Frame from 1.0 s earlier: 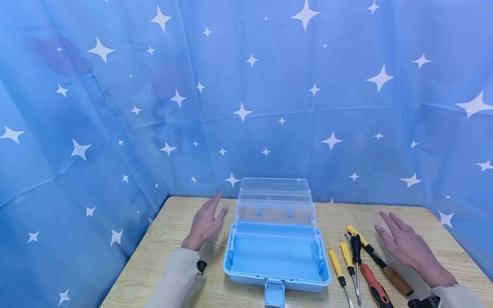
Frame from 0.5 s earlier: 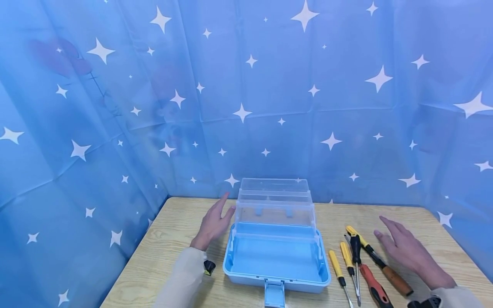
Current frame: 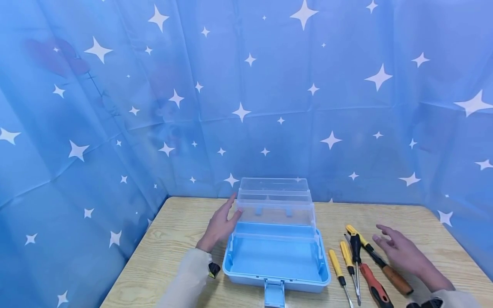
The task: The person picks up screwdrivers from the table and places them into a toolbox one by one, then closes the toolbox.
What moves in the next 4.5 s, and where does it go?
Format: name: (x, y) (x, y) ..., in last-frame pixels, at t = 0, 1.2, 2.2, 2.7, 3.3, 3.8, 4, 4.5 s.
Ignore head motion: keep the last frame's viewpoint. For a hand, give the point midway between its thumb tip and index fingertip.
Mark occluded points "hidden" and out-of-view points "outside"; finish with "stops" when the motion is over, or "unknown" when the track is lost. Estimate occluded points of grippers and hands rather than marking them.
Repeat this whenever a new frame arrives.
black screwdriver with yellow cap: (356, 255) (356, 255) (352, 255) (354, 253) (355, 249) (355, 245) (355, 242) (353, 234)
right hand: (381, 230) (366, 233) (355, 236) (357, 233) (357, 229) (356, 224) (356, 221) (355, 212)

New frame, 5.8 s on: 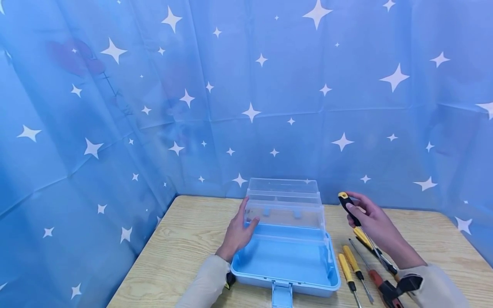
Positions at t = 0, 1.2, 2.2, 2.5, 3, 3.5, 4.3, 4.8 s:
black screwdriver with yellow cap: (354, 217) (321, 209) (289, 216) (281, 217) (273, 222) (268, 229) (267, 241) (267, 248)
right hand: (353, 197) (318, 199) (284, 210) (278, 212) (268, 218) (263, 225) (262, 238) (264, 246)

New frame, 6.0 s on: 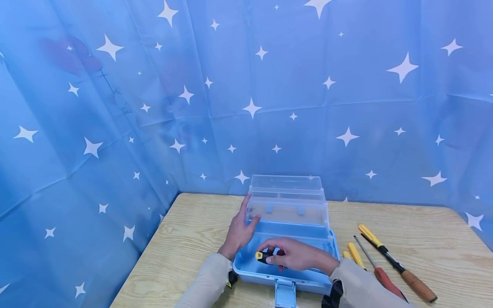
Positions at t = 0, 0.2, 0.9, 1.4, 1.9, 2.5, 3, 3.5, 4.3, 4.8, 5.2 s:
black screwdriver with yellow cap: (271, 258) (271, 259) (273, 260) (273, 261) (273, 261) (275, 263) (276, 265) (276, 265) (287, 274) stops
right hand: (268, 256) (269, 256) (270, 258) (270, 258) (271, 259) (272, 262) (273, 263) (274, 263) (276, 262) (278, 263) (280, 262)

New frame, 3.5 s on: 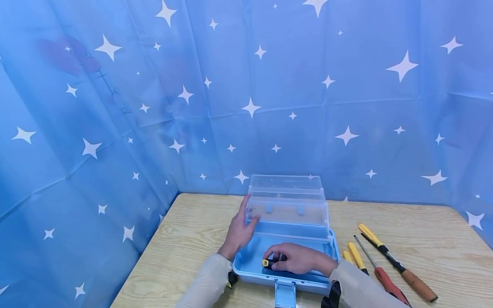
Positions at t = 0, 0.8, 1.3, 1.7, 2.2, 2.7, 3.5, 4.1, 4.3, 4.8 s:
black screwdriver with yellow cap: (276, 265) (287, 274) stops
right hand: (274, 263) (275, 262) (277, 263) (280, 262) (292, 256) (305, 252) (332, 246) (353, 242) (361, 243) (382, 243)

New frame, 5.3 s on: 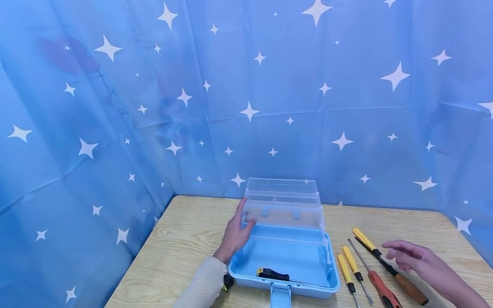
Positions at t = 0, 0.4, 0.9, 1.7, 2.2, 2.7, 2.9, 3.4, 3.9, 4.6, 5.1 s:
wooden-handled screwdriver with black shaft: (391, 270) (391, 270) (391, 270) (391, 270) (391, 270) (391, 270) (399, 270) (401, 267) (403, 266) (408, 265) (411, 263)
right hand: (393, 250) (397, 253) (400, 261) (402, 267) (399, 270) (401, 271) (401, 271) (403, 269) (407, 265) (410, 262) (419, 261)

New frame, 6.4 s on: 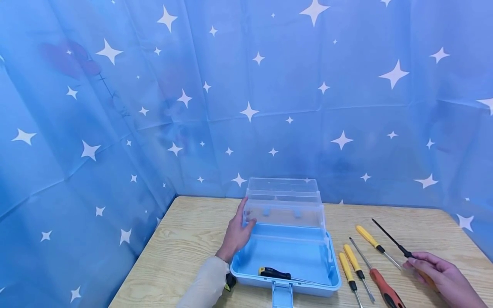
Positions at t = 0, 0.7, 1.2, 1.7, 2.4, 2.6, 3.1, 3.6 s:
wooden-handled screwdriver with black shaft: (407, 253) (405, 248) (395, 244) (378, 240) (351, 236) (345, 236) (331, 236) (317, 238)
right hand: (414, 257) (413, 254) (404, 249) (387, 244) (361, 240) (355, 240) (342, 240) (327, 241)

